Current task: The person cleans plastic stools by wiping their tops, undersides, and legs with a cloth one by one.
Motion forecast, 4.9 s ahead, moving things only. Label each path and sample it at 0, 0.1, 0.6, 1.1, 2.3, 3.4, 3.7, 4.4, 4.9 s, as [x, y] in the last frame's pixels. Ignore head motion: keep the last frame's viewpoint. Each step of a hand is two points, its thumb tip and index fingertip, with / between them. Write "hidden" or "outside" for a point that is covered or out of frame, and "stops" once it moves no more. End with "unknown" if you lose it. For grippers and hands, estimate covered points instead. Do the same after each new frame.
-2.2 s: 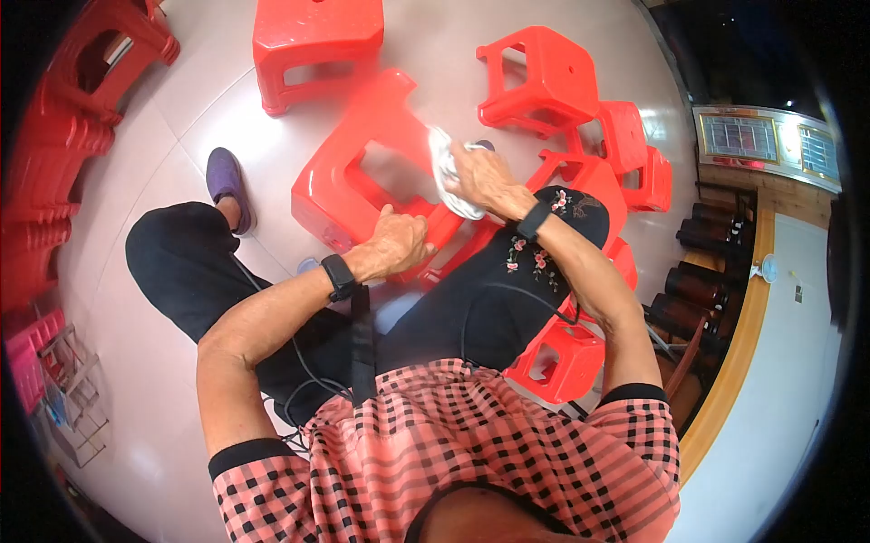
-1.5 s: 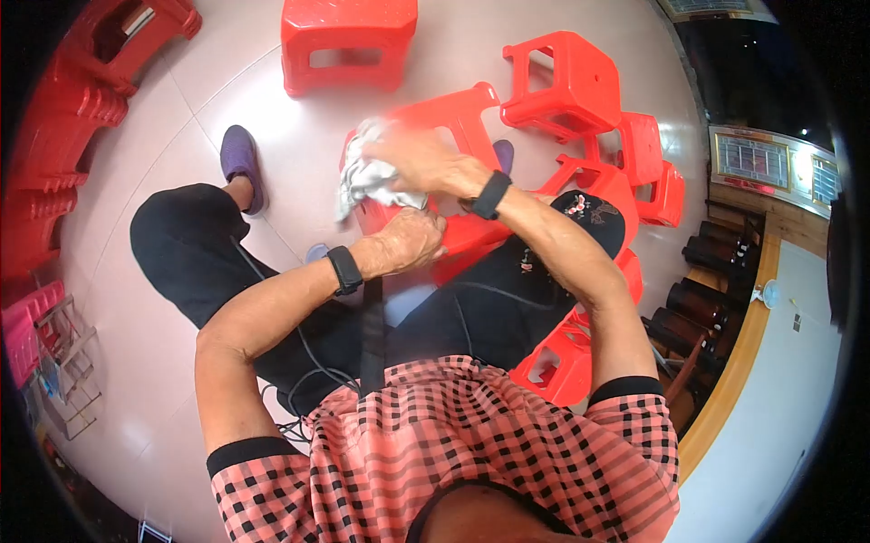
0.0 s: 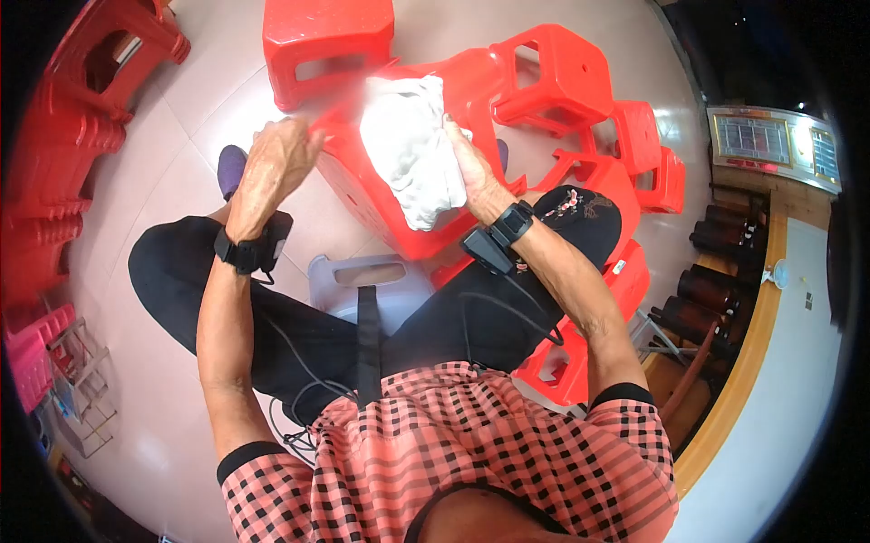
white cloth: [411, 147] [417, 147] [464, 157] [449, 167] [457, 122] [378, 197] [383, 161] [410, 75] [394, 258]
red plastic stool: [401, 160] [407, 160] [391, 162] [379, 161] [381, 155] [394, 144] [339, 147] [330, 173] [330, 164]
left hand: [325, 132]/[305, 139] [309, 125]/[293, 136] [321, 129]/[310, 138] [346, 173]/[317, 162] [359, 183]/[340, 161] [344, 156]/[359, 155] [356, 157]/[368, 168] [358, 149]/[364, 162] [349, 145]/[372, 175]
right hand: [446, 117]/[415, 122] [456, 118]/[423, 122] [479, 136]/[455, 134] [485, 146]/[479, 157] [415, 128]/[438, 93] [383, 243]/[364, 223] [394, 192]/[393, 155] [401, 123]/[403, 96] [387, 258]/[378, 239]

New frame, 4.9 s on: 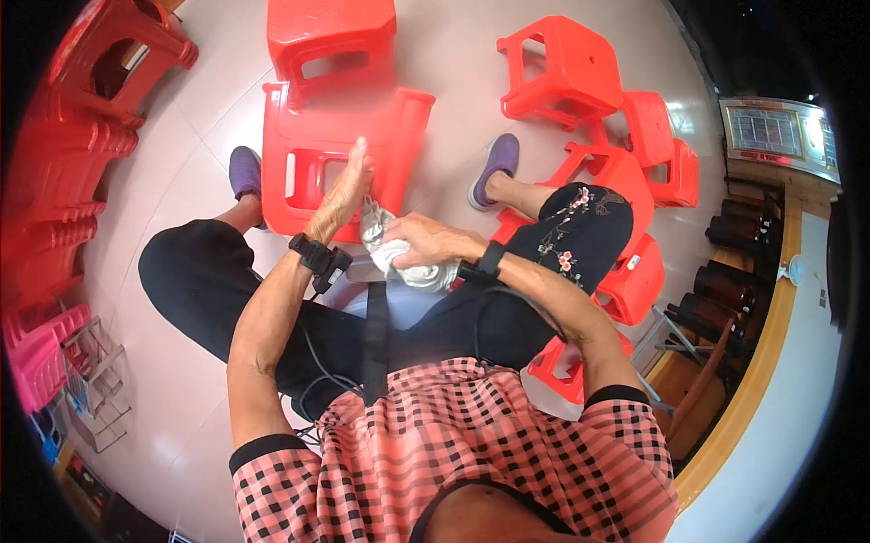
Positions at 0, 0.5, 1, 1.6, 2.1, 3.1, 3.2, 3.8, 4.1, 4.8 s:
white cloth: [405, 255] [399, 157] [295, 136] [429, 169] [429, 191] [484, 80] [485, 72] [548, 127] [558, 89] [461, 139]
red plastic stool: [340, 163] [351, 174] [366, 192] [356, 158] [383, 138] [429, 103] [423, 97] [450, 93] [467, 106] [468, 56]
left hand: [358, 143]/[382, 173] [407, 187]/[411, 175] [408, 211]/[407, 196] [393, 189]/[400, 181] [367, 136]/[372, 135] [370, 130]/[342, 101] [389, 146]/[357, 99] [420, 142]/[388, 104] [444, 118]/[423, 106] [431, 49]/[434, 62]
right hand: [398, 255]/[389, 236] [420, 178]/[403, 144] [291, 121]/[282, 120] [454, 189]/[441, 172] [415, 212]/[422, 177] [470, 46]/[471, 60] [480, 38]/[482, 51] [535, 92]/[532, 110] [592, 67]/[580, 69] [478, 112]/[469, 126]

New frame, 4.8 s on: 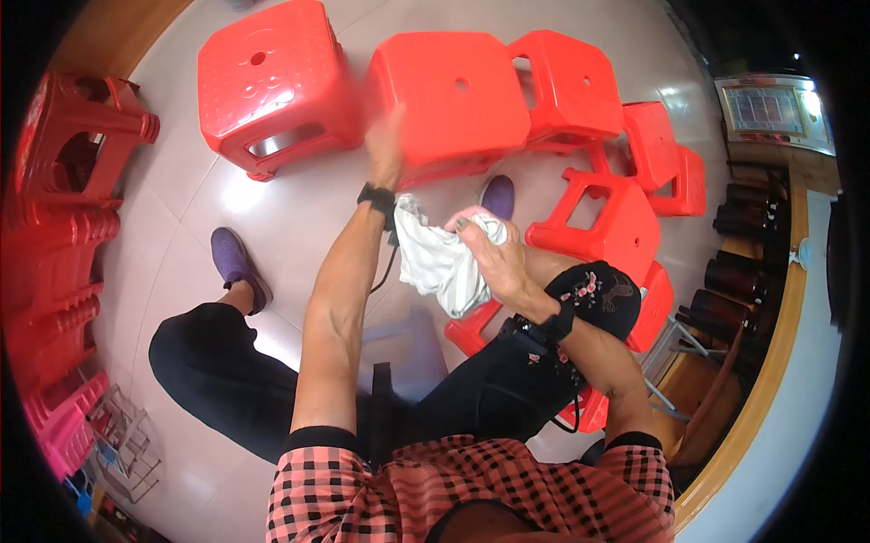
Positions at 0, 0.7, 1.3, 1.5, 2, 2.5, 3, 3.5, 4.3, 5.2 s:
red plastic stool: [446, 103] [450, 79] stops
left hand: [399, 108]/[406, 121] [93, 356]/[82, 289] [356, 502]/[372, 500] [392, 497]/[408, 495] [395, 495]/[410, 493] [394, 493]/[408, 492] [387, 490]/[400, 489] [374, 483]/[387, 483] [244, 473]/[251, 471] [279, 129]/[286, 128]
right hand: [459, 222]/[451, 234] [467, 212]/[452, 216] [459, 207]/[450, 211] [459, 206]/[452, 210] [458, 217]/[449, 226] [458, 217]/[450, 225] [460, 209]/[453, 216] [457, 216]/[449, 221] [453, 217]/[456, 236] [440, 235]/[438, 238]

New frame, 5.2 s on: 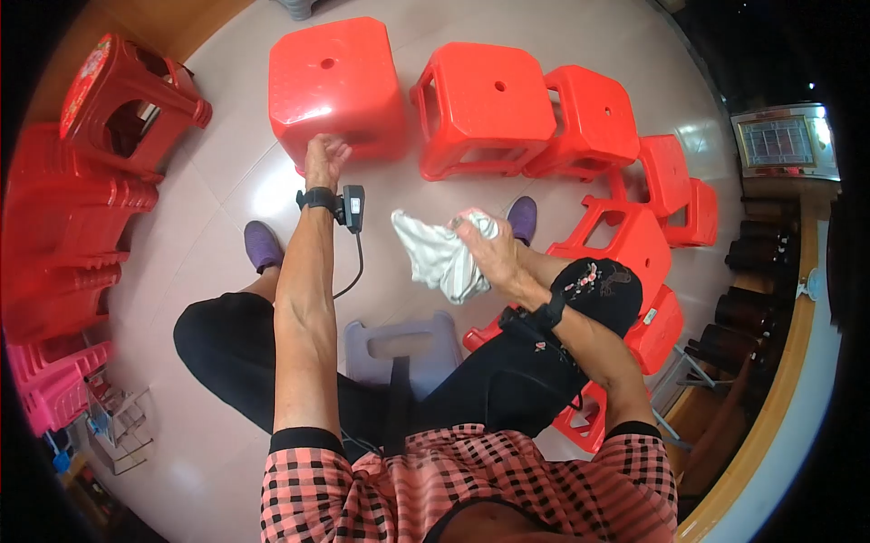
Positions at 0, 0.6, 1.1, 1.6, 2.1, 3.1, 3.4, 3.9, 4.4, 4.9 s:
white cloth: [443, 252] [440, 246] [436, 221] [422, 220] [420, 218] [469, 343] [457, 313] [455, 223] [380, 284] [409, 193]
red plastic stool: [334, 92] [344, 152] [351, 187] [341, 186] [330, 179] [369, 276] [373, 263] [377, 252] stops
red plastic stool: hidden [344, 189] [352, 232] [341, 227] [333, 205] [313, 148] stops
left hand: [324, 131]/[329, 132] [346, 218]/[347, 209] [294, 200]/[303, 205] [276, 174]/[284, 195] [253, 175]/[266, 193] [251, 249]/[282, 248] [302, 239]/[311, 244] [318, 244]/[323, 249] [327, 246]/[332, 252] [310, 230]/[324, 243]
right hand: [454, 223]/[453, 228] [452, 206]/[452, 200] [433, 168]/[434, 179] [413, 163]/[410, 170] [413, 146]/[405, 151] [465, 270]/[469, 260] [441, 253]/[447, 256] [456, 170]/[457, 171] [367, 316]/[354, 285] [392, 194]/[403, 167]

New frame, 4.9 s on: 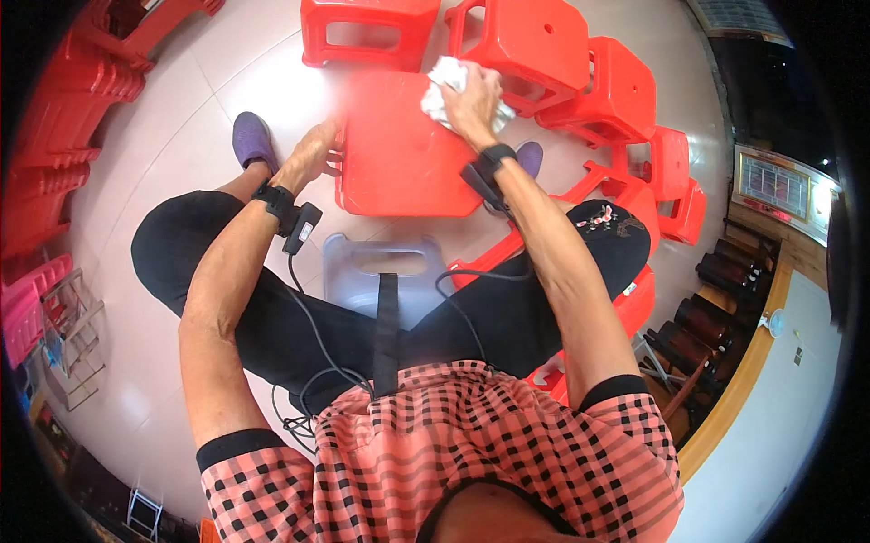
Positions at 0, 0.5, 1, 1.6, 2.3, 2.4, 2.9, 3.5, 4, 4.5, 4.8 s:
white cloth: [455, 92] [391, 189] [482, 110] [425, 176] [493, 104] [506, 105] [448, 161] [448, 31] [410, 187] [452, 59] [417, 143]
red plastic stool: [408, 144] [424, 145] [423, 148] [436, 143] [444, 173] [442, 166] [385, 127] [415, 143] [432, 128] [442, 165] [446, 158]
left hand: [342, 104]/[342, 130] [343, 108]/[336, 128] [369, 127]/[357, 145] [387, 128]/[389, 131] [429, 192]/[421, 155] [427, 190]/[422, 150] [399, 173]/[388, 172] [415, 153]/[413, 150] [374, 97]/[406, 135] [421, 149]/[424, 145] [401, 163]/[397, 150]
right hand: [438, 89]/[456, 67] [394, 224]/[369, 205] [478, 114]/[496, 92] [431, 179]/[449, 148] [481, 84]/[479, 77] [496, 82]/[490, 82] [443, 142]/[443, 129] [441, 32]/[464, 15] [405, 189]/[409, 150] [442, 68]/[464, 45] [407, 146]/[419, 110]

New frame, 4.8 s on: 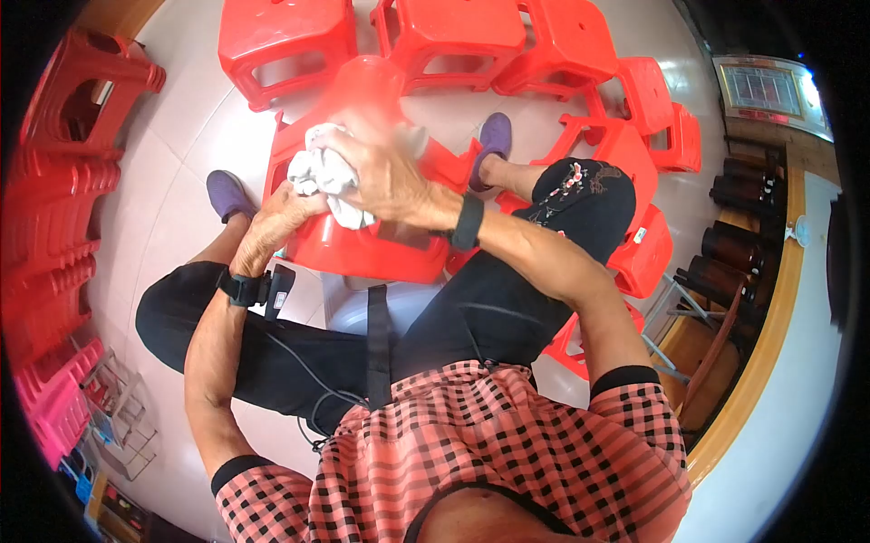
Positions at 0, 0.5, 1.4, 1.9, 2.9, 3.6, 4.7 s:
white cloth: [333, 174] [332, 99] [394, 128] [404, 196] [427, 151] [406, 120] [349, 102]
red plastic stool: [370, 176] [355, 171] [359, 163] [356, 161] [354, 156] [349, 161] [383, 180]
left hand: [330, 195]/[333, 179] [316, 173]/[311, 168] [285, 148]/[297, 159] [274, 148]/[288, 158] [269, 141]/[283, 144] [361, 183]/[351, 167] [318, 174]/[335, 185]
right hand: [327, 179]/[324, 142] [335, 104]/[345, 69] [377, 123]/[394, 100] [418, 214]/[395, 199] [431, 153]/[442, 138] [406, 136]/[409, 132] [351, 122]/[367, 92]

